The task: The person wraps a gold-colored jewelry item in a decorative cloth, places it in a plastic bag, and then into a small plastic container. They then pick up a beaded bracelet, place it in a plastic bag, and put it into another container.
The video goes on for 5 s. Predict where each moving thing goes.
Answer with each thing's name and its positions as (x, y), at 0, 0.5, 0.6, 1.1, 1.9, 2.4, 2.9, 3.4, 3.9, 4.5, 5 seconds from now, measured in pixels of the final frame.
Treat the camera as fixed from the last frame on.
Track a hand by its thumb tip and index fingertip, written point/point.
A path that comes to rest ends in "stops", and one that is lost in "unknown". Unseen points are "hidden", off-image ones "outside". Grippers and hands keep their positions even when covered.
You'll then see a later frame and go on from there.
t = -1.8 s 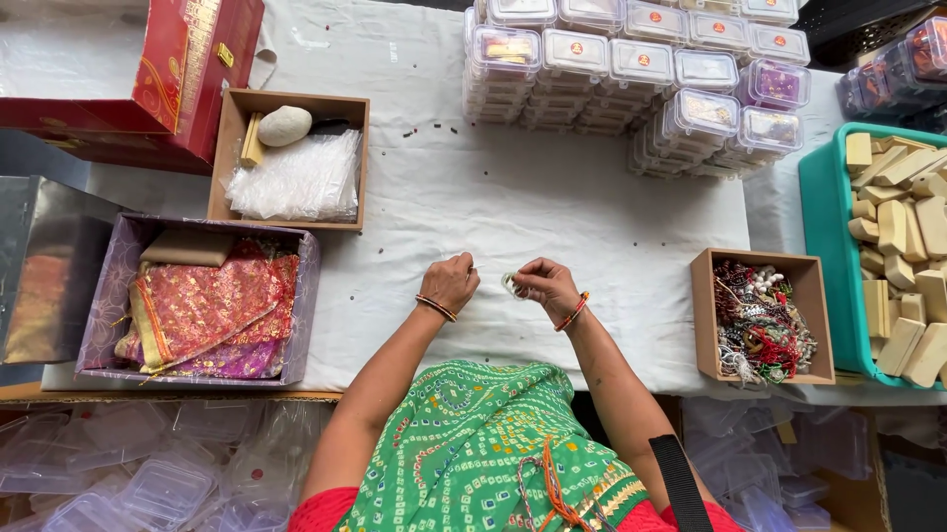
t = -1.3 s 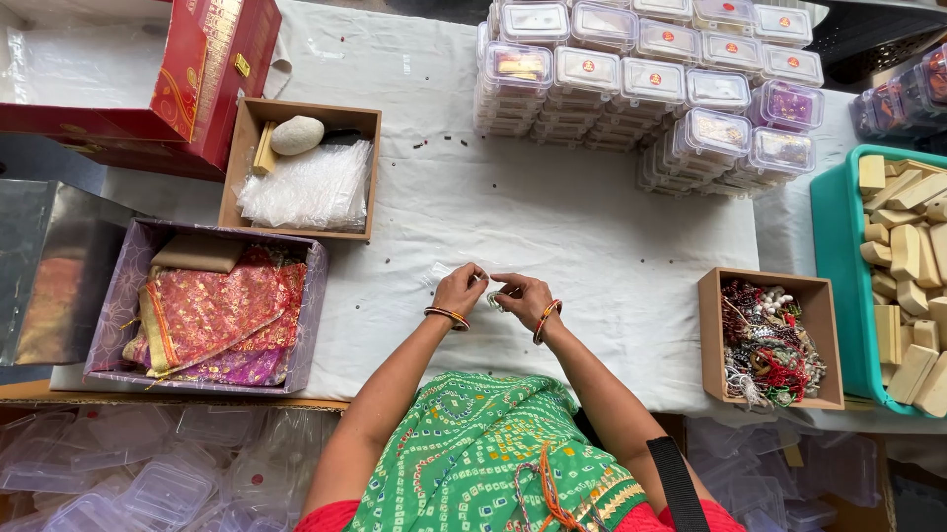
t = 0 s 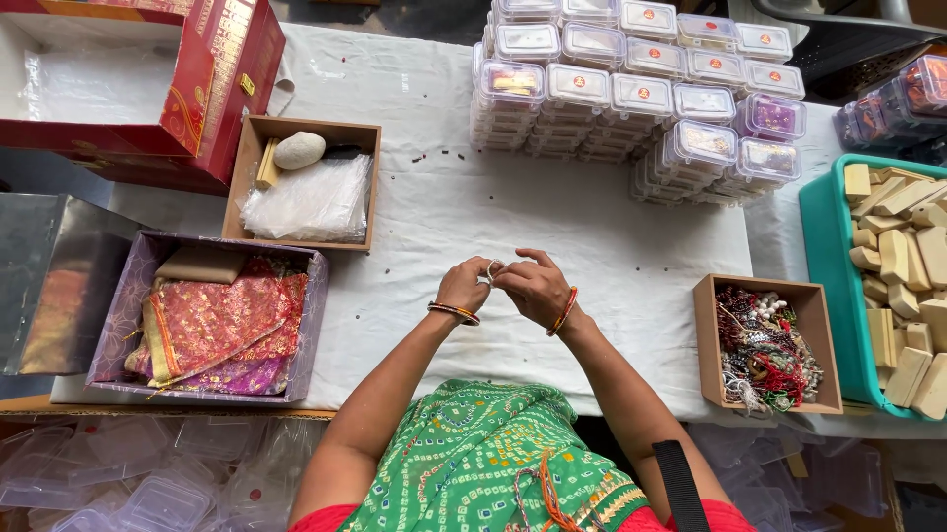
pale beaded bracelet: (494, 270) hidden hidden hidden (491, 255) (486, 260) (488, 247) (484, 245) (477, 248) (480, 258) (482, 265)
small clear plastic bag: (485, 275) (494, 270) (493, 266) (496, 236) (494, 215) (506, 242) (519, 212) (513, 212) (512, 221) (509, 228) (509, 242)
left hand: (481, 283)/(497, 272) (474, 265)/(500, 257) (480, 261)/(504, 256) (463, 253)/(456, 212) (481, 241)/(486, 239) (480, 235)/(499, 227) (469, 219)/(500, 220) (464, 213)/(495, 222) (470, 216)/(498, 217) (479, 229)/(504, 228) (483, 236)/(506, 233)
right hand: (498, 283)/(495, 281) (510, 283)/(495, 279) (494, 289)/(501, 253) (530, 241)/(523, 230) (551, 215)/(567, 197) (571, 221)/(570, 210) (561, 218)/(573, 208) (566, 222)/(568, 215) (530, 243)/(548, 226) (521, 266)/(524, 255) (509, 302)/(489, 250)

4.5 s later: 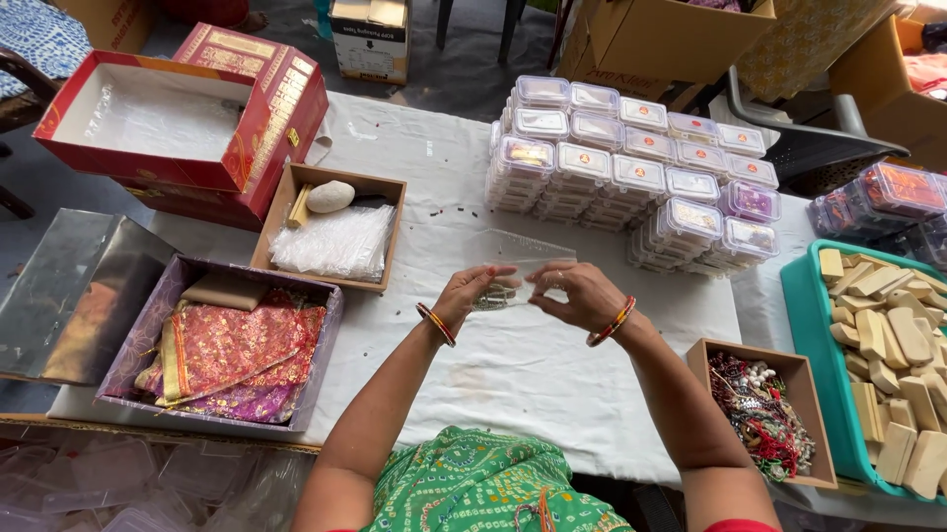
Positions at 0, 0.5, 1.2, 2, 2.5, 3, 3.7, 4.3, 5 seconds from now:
pale beaded bracelet: (491, 296) (493, 303) (492, 307) (480, 315) (477, 313) (492, 319) hidden hidden (533, 314)
small clear plastic bag: (521, 269) (520, 282) (511, 286) (511, 298) (511, 286) (521, 306) (530, 308) (579, 283) (538, 275)
left hand: (493, 269)/(514, 271) (496, 275)/(515, 276) (493, 273)/(514, 279) (473, 279)/(499, 275) (471, 275)/(499, 273) (497, 306)/(503, 290) (482, 294)/(489, 292) (509, 304)/(519, 294) (524, 303)/(515, 296)
right hand: (531, 303)/(533, 293) (519, 334)/(502, 287) (509, 333)/(497, 291) (508, 338)/(509, 305) (535, 312)/(528, 291) (554, 300)/(562, 263) (572, 295)/(567, 293) (550, 298)/(552, 293) (544, 296)/(540, 284)

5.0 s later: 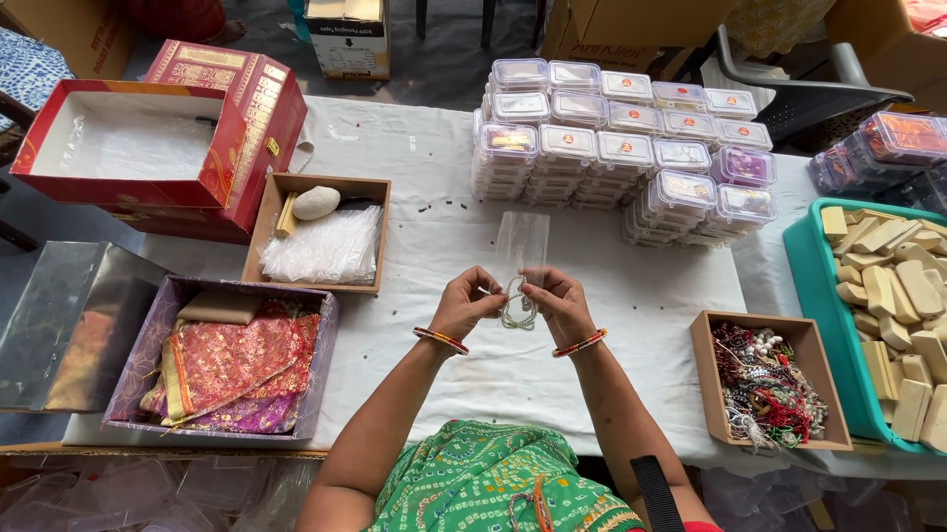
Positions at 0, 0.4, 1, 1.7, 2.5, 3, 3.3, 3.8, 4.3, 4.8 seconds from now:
small clear plastic bag: (519, 267) (519, 278) (531, 279) (533, 283) (525, 276) (521, 272) (514, 273) (519, 298) (506, 302) (518, 293)
left hand: (507, 298)/(498, 291) (505, 286)/(505, 292) (517, 287)/(516, 285) (520, 288)/(526, 285) (519, 283)/(527, 281) (510, 277)/(520, 280) (507, 290)/(510, 284) (508, 291)/(513, 286) (490, 285)/(496, 282) (508, 284)/(514, 272)
right hand: (526, 289)/(523, 277) (526, 290)/(521, 289) (525, 287)/(524, 291) (524, 289)/(515, 284) (532, 291)/(515, 283) (524, 294)/(515, 285) (527, 288)/(521, 286) (530, 290)/(527, 283) (534, 312)/(520, 289) (535, 293)/(533, 286)

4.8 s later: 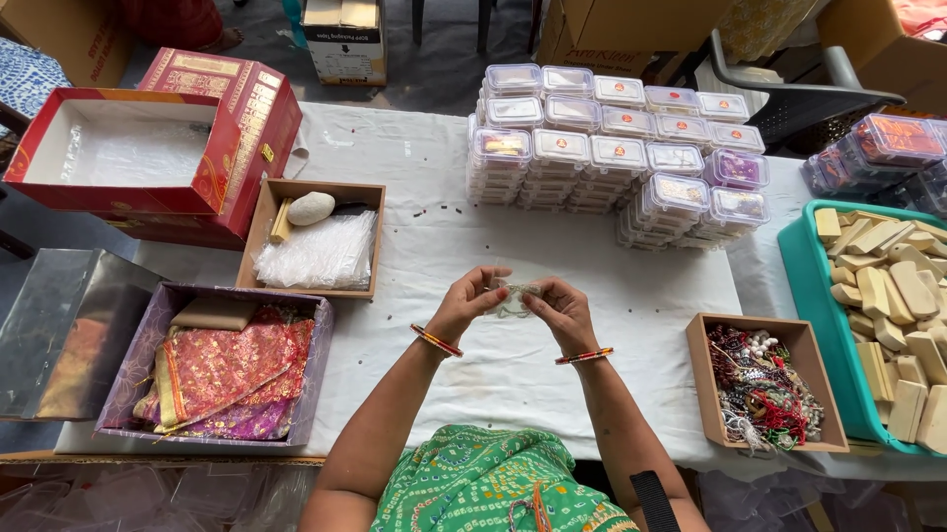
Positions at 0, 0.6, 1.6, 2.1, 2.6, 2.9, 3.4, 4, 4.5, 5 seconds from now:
pale beaded bracelet: (512, 303) (513, 313) (504, 295) (508, 308) (500, 305) (512, 312) (494, 333) (535, 335) (540, 341) (545, 347)
small clear plastic bag: (512, 299) (510, 312) (499, 294) (504, 302) (497, 304) (510, 310) (491, 333) (535, 335) (540, 341) (545, 347)
red and gold organza pouch: (225, 374) (225, 374) (225, 374) (225, 374) (225, 374) (225, 374) (225, 374) (225, 374) (214, 358) (319, 251)
left hand: (502, 290)/(507, 278) (506, 295)/(505, 288) (499, 290)/(491, 263) (507, 303)/(495, 268) (496, 309)/(488, 281) (519, 341)/(525, 331) (494, 336)/(472, 286) (288, 358)/(287, 341) (262, 358)/(253, 351) (328, 279)/(326, 275)
right hand: (529, 299)/(527, 292) (530, 295)/(524, 287) (516, 312)/(520, 286) (524, 301)/(521, 283) (523, 305)/(526, 295) (534, 299)/(524, 302) (504, 320)/(498, 318) (546, 312)/(545, 322) (551, 322)/(549, 329) (559, 330)/(554, 336)

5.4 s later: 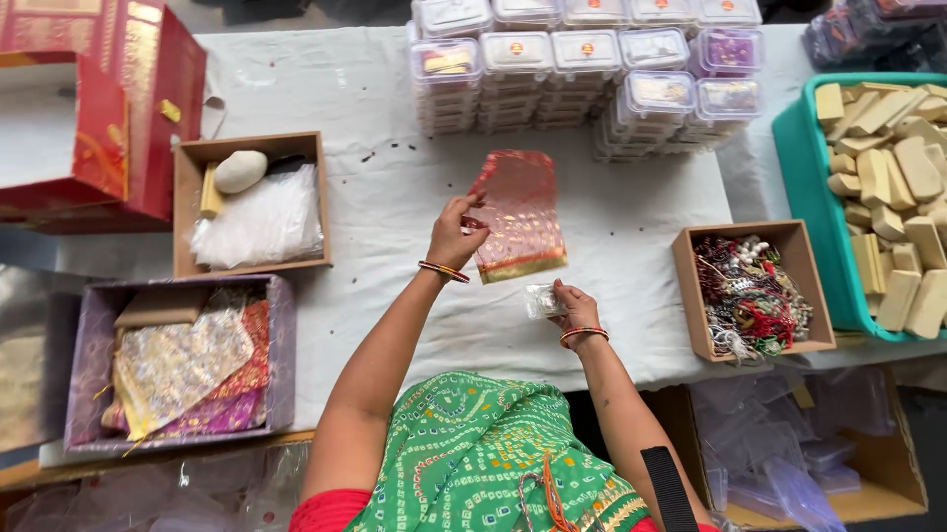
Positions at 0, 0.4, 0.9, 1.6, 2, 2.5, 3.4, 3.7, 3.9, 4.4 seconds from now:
pale beaded bracelet: (543, 301) (555, 308) (533, 270) hidden hidden hidden hidden hidden hidden hidden
small clear plastic bag: (543, 301) (555, 308) (532, 269) (514, 276) hidden hidden hidden hidden hidden hidden
red and gold organza pouch: (516, 216) (507, 222) (519, 233) (504, 255) (505, 268) (478, 274) (430, 276) (441, 273) (440, 275) (432, 276)
left hand: (484, 233)/(485, 200) (469, 256)/(478, 230) (495, 282)/(491, 273) (487, 277)/(484, 271) (492, 294)/(510, 270) (489, 297)/(489, 297) (479, 309)/(473, 291) (478, 319)/(476, 301) (474, 325)/(469, 291) (470, 332)/(457, 283)
right hand: (559, 282)/(554, 289) (573, 289)/(567, 297) (552, 256)/(541, 258) (527, 276)/(527, 271) (508, 288)/(508, 279) (503, 289)/(503, 280) (490, 306)/(485, 299) (490, 306)/(485, 296) (494, 299)/(497, 291) (471, 319)/(462, 286)

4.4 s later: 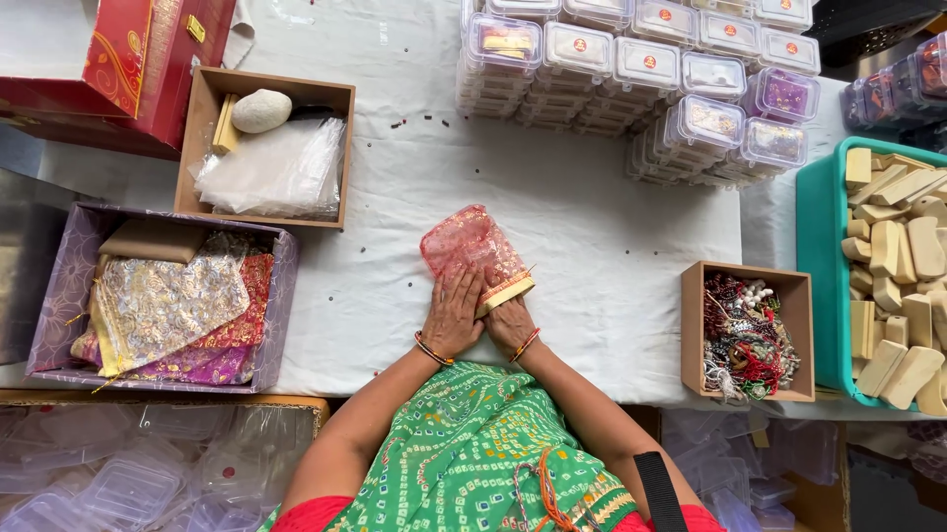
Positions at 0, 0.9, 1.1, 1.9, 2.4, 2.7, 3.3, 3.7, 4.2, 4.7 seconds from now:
red and gold organza pouch: (475, 256) (464, 255) (463, 254) (470, 255) (474, 261) (473, 256) (468, 245) (478, 237) (502, 246) (487, 261)
left hand: (481, 319)/(479, 269) (480, 318)/(469, 257) (481, 318)/(468, 254) (484, 275)/(470, 218) (480, 282)/(468, 231) (481, 285)/(471, 229) (475, 271)/(466, 227) (465, 281)/(462, 245) (462, 258)/(467, 243) (452, 265)/(453, 260)
right hand: (483, 307)/(481, 272) (466, 302)/(449, 260) (457, 294)/(441, 252) (458, 281)/(450, 242) (494, 294)/(491, 258) (468, 292)/(469, 245) (488, 291)/(497, 257) (491, 251)/(490, 248) (558, 212)/(554, 170) (527, 263)/(526, 256)

